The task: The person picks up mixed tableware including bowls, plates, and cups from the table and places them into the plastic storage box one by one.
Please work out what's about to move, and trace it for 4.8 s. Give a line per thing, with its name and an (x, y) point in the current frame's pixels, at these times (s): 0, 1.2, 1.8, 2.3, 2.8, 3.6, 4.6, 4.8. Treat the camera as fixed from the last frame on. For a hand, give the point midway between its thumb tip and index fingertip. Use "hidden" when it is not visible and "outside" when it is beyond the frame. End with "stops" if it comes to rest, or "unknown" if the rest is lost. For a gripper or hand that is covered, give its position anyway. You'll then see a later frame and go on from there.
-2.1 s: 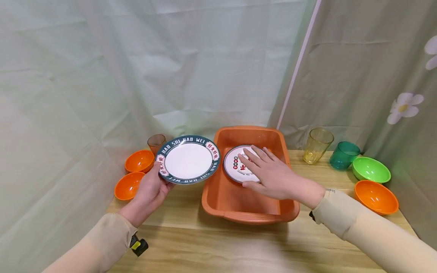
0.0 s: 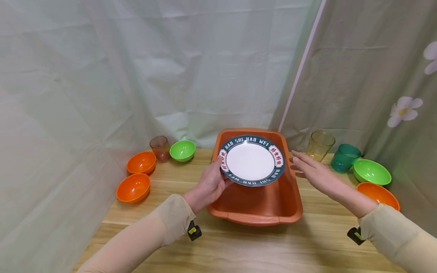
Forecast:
left hand: (217, 155) (219, 155) (219, 157) (218, 162) (226, 178) (227, 169) (228, 172) unknown
right hand: (284, 156) (272, 160) (273, 160) (273, 158) (264, 160) (259, 162) (262, 162) (262, 163)

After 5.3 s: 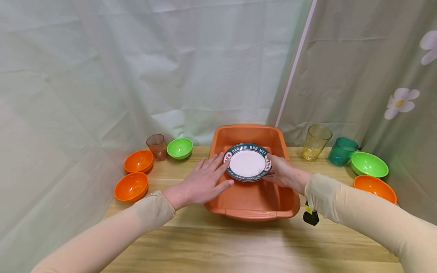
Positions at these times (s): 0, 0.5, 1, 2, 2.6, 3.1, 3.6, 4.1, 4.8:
left hand: (224, 170) (224, 171) (222, 167) (216, 173) (179, 169) (143, 171) (114, 180) (103, 190) (108, 191)
right hand: (259, 158) (261, 152) (269, 151) (277, 173) (254, 175) (229, 179) (206, 180) (189, 183) (176, 186)

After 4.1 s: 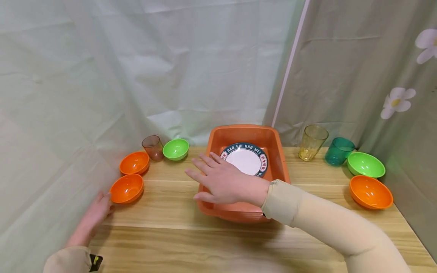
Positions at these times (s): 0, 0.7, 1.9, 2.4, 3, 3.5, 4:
small orange bowl: (127, 189) (128, 189) hidden (127, 186) (140, 178) (164, 173) (199, 170)
right hand: (182, 185) (170, 188) (174, 189) (176, 188) (188, 182) (222, 178) (247, 178)

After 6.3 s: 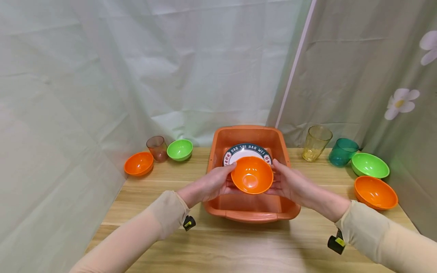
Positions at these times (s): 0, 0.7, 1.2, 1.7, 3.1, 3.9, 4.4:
small orange bowl: (252, 175) (252, 175) (252, 176) (253, 176) (251, 189) (251, 181) hidden
left hand: (234, 166) (234, 166) (234, 169) (228, 163) (226, 185) (227, 187) unknown
right hand: (260, 166) (256, 168) (255, 169) (255, 170) (252, 179) (252, 171) unknown

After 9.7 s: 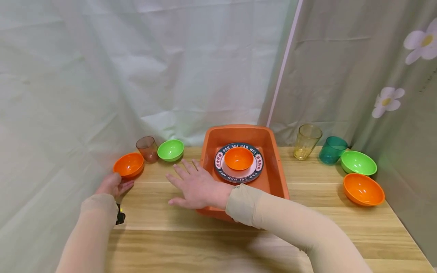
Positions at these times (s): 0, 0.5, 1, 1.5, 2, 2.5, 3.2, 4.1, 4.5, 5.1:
small orange bowl: (128, 165) (136, 171) (143, 178) (166, 186) (173, 187) (173, 187) (172, 187) (168, 168) (182, 169) (215, 170)

